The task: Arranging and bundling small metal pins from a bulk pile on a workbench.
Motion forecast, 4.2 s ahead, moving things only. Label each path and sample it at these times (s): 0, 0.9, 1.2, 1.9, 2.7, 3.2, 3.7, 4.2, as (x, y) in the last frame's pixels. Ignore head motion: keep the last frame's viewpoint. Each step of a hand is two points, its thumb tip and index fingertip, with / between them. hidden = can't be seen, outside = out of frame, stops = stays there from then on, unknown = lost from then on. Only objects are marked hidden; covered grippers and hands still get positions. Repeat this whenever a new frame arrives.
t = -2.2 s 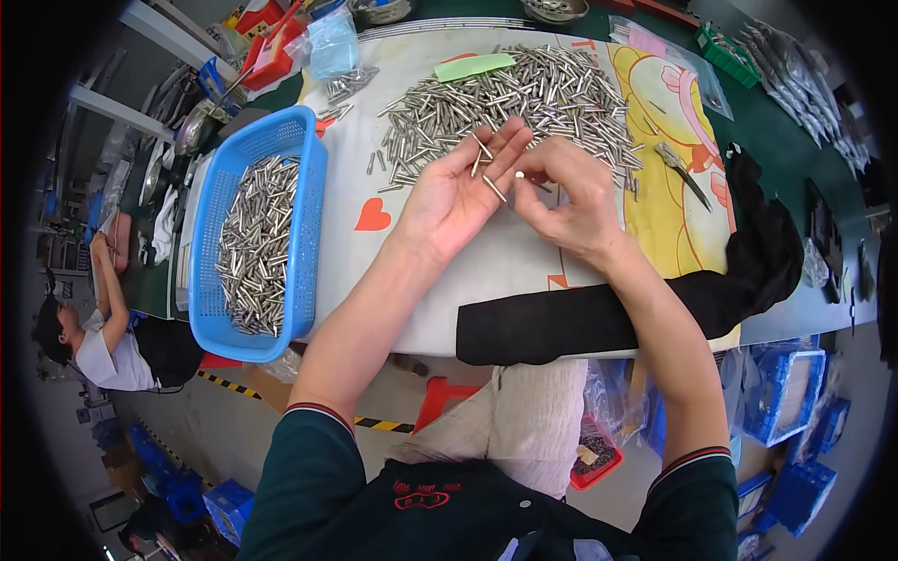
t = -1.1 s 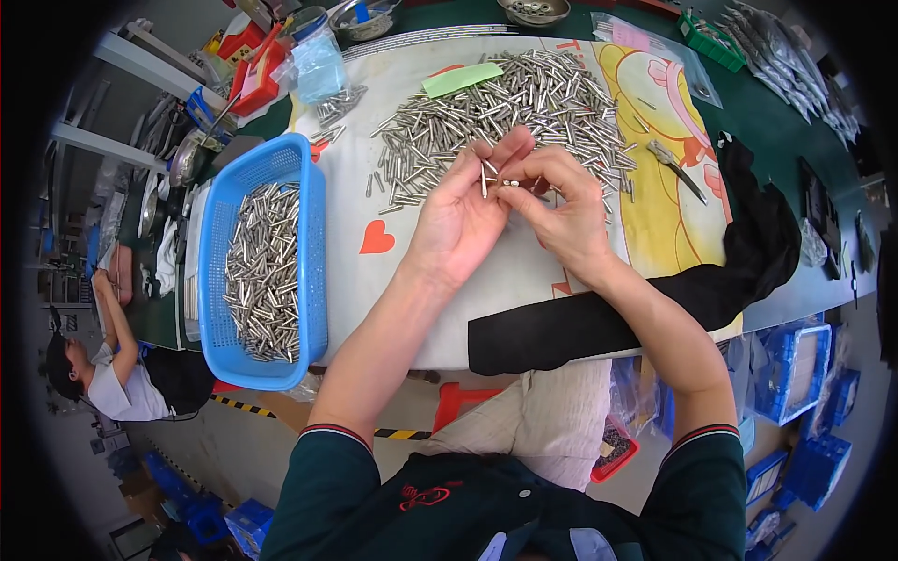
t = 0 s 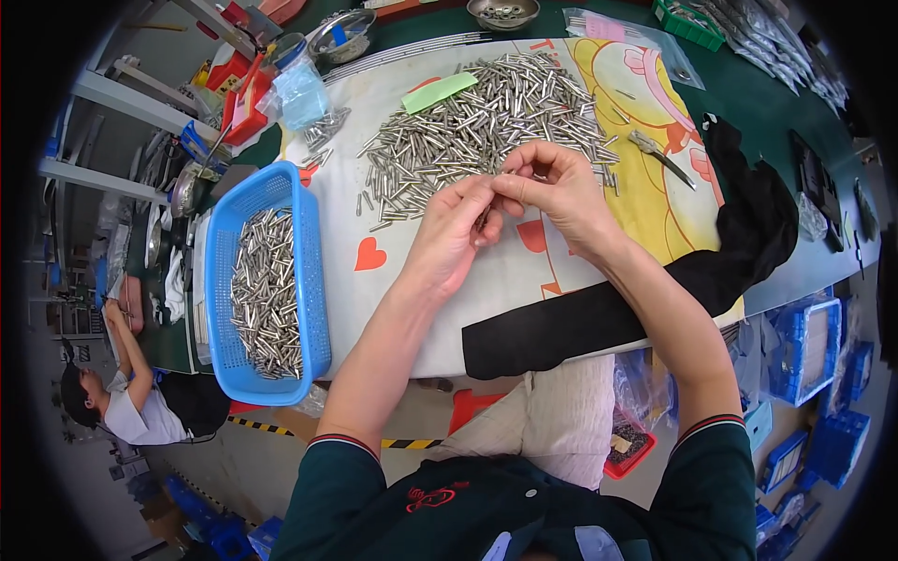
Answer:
small bunch of metal pins: (487, 205) (498, 186) (505, 192) (501, 192) stops
left hand: (484, 181)/(508, 188) (484, 178)/(499, 192) (489, 184)/(501, 206) (481, 182)/(496, 208) (482, 179)/(495, 207) (479, 177)/(494, 201) (480, 178)/(496, 200) (491, 184)/(505, 198)
right hand: (494, 184)/(498, 177) (504, 166)/(496, 172) (508, 173)/(506, 181) (507, 181)/(499, 183) (505, 181)/(503, 185) (506, 182)/(501, 183) (504, 177)/(499, 182) (499, 172)/(498, 178)

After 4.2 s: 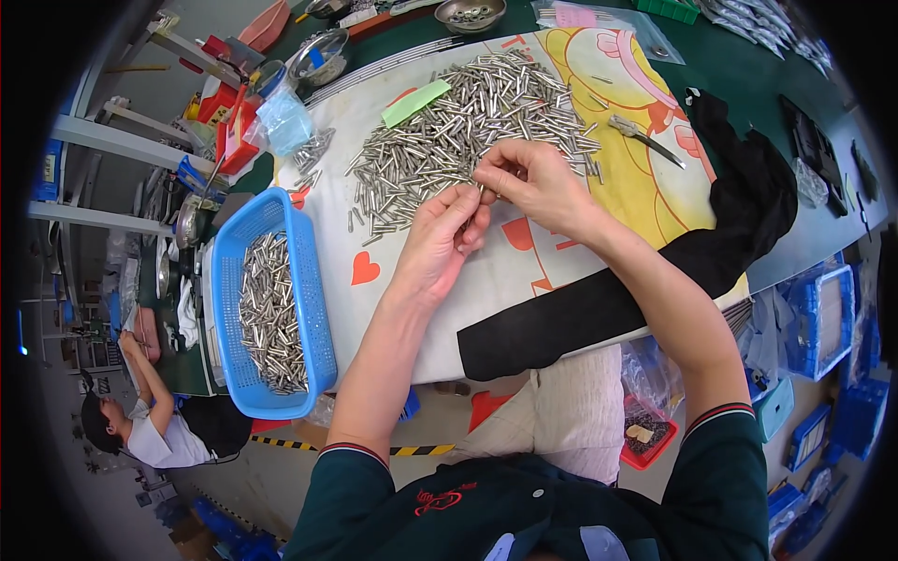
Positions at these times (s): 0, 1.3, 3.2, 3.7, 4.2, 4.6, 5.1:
small blade with cloth-wrapped handle: (644, 140) (644, 140) (576, 298) (565, 294) (566, 290) (561, 295) (579, 292)
small bunch of metal pins: (478, 188) (530, 265) hidden (515, 313) stops
left hand: (468, 187)/(485, 199) (436, 309)/(433, 287) unknown
right hand: (474, 175)/(476, 180) (525, 246)/(536, 244) (595, 246)/(572, 296) (592, 246)/(571, 299) (597, 244)/(574, 295) (588, 249)/(565, 300) (611, 248)/(584, 297)

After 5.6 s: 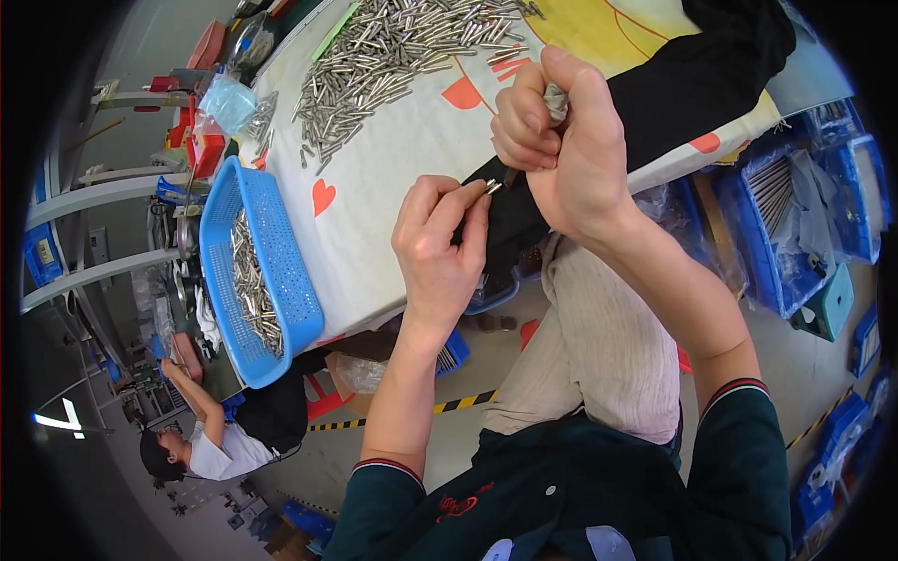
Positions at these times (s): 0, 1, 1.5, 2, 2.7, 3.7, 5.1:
small blade with cloth-wrapped handle: (539, 132) (542, 133) (542, 131) (524, 149) (492, 114) outside outside
small bunch of metal pins: (491, 187) hidden hidden (495, 188) (484, 182) (427, 78) (411, 62)
right hand: (548, 50)/(546, 124) (558, 46)/(550, 127) (554, 47)/(546, 124) (519, 73)/(518, 150) (431, 47)/(471, 91) outside (407, 54)/(406, 53)

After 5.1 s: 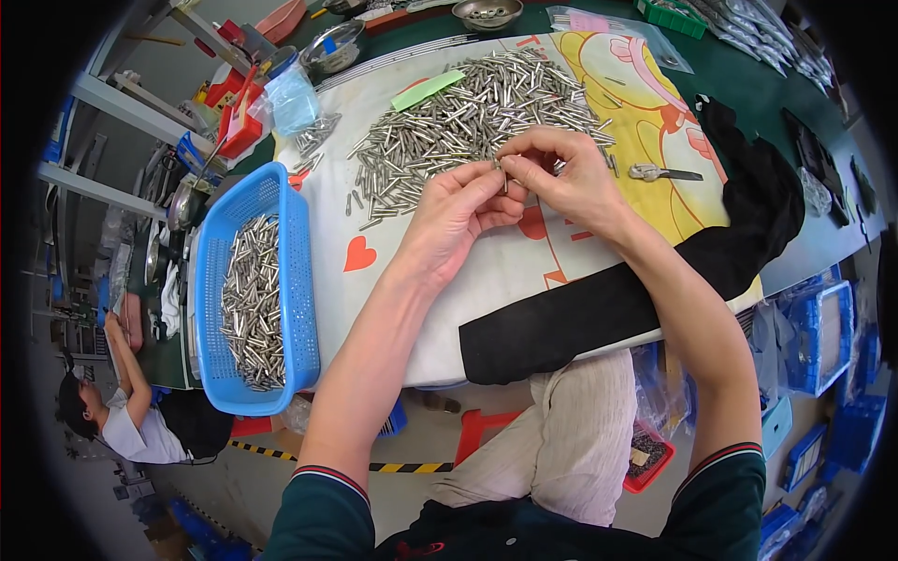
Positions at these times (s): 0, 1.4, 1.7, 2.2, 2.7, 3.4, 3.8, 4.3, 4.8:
left hand: (492, 169)/(511, 175) (457, 203)/(452, 198) (448, 208)/(442, 202) (470, 196)/(467, 184) (470, 194)/(469, 187) (482, 190)/(478, 182) (478, 194)/(478, 192) (472, 153)/(471, 144) (472, 154)/(470, 141)
right hand: (502, 164)/(498, 160) (489, 164)/(493, 159) (478, 184)/(484, 179) (495, 185)/(497, 178) (520, 161)/(522, 155) (523, 174)/(524, 169) (533, 174)/(533, 172) (495, 160)/(498, 148) (490, 161)/(496, 150)

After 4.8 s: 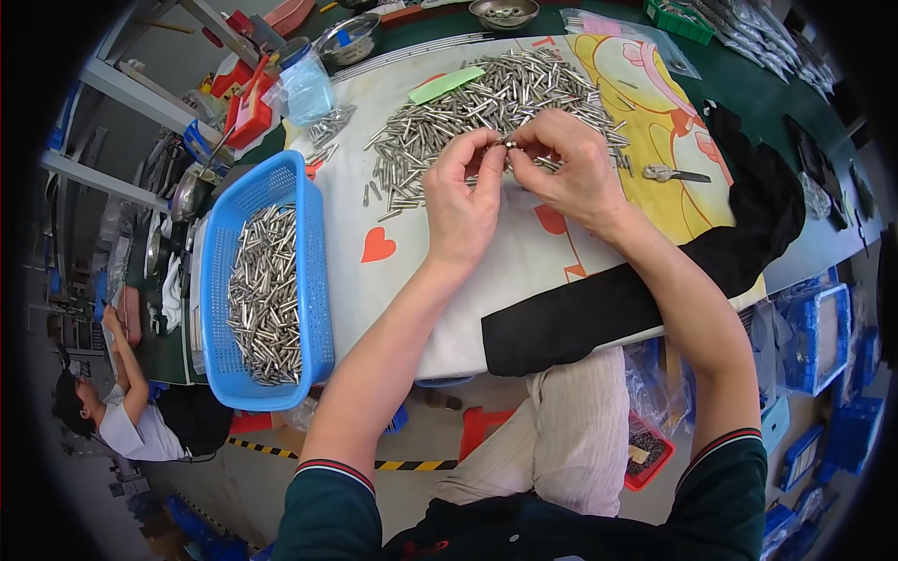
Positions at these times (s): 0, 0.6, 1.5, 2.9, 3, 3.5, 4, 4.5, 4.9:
left hand: (497, 149)/(494, 137) (498, 151)/(497, 141) (497, 151)/(499, 139) (500, 152)/(498, 142) (501, 153)/(499, 143) (500, 155)/(500, 147) (499, 157)/(503, 148) stops
right hand: (514, 157)/(521, 146) (517, 153)/(520, 146) (517, 157)/(520, 148) (516, 162)/(520, 155) (516, 163)/(520, 155) (514, 165)/(519, 158) (515, 166)/(522, 162) stops

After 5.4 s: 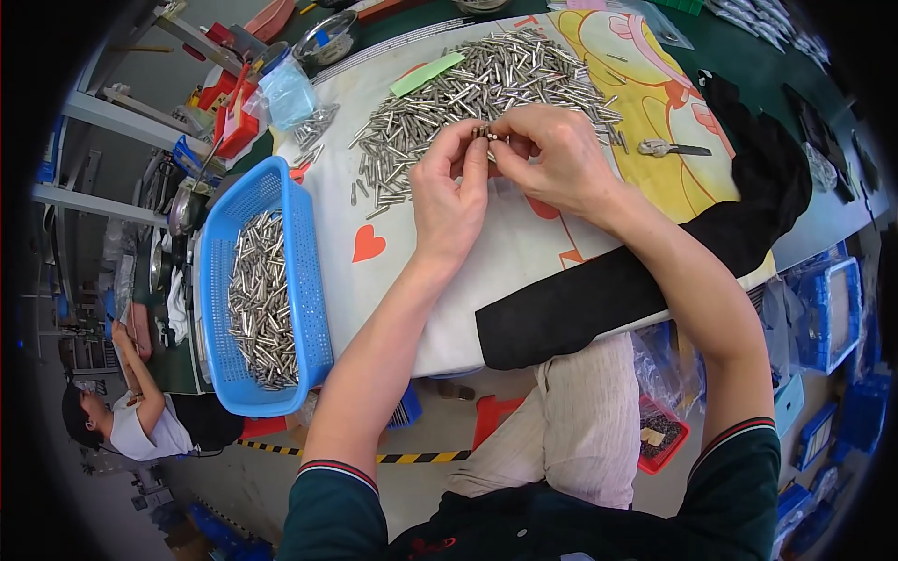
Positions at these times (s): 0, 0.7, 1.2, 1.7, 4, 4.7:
small bunch of metal pins: (485, 135) (483, 136) (487, 138) (494, 155) (481, 180) (473, 177)
left hand: (479, 141)/(485, 131) (474, 143)/(479, 128) (480, 147)/(484, 132) (478, 152)/(499, 144) (461, 166)/(483, 162) (458, 153)/(478, 163)
right hand: (498, 148)/(499, 139) (496, 147)/(497, 135) (496, 148)/(502, 139) (497, 143)/(511, 143) (512, 114)/(518, 113) (512, 116)/(517, 115)

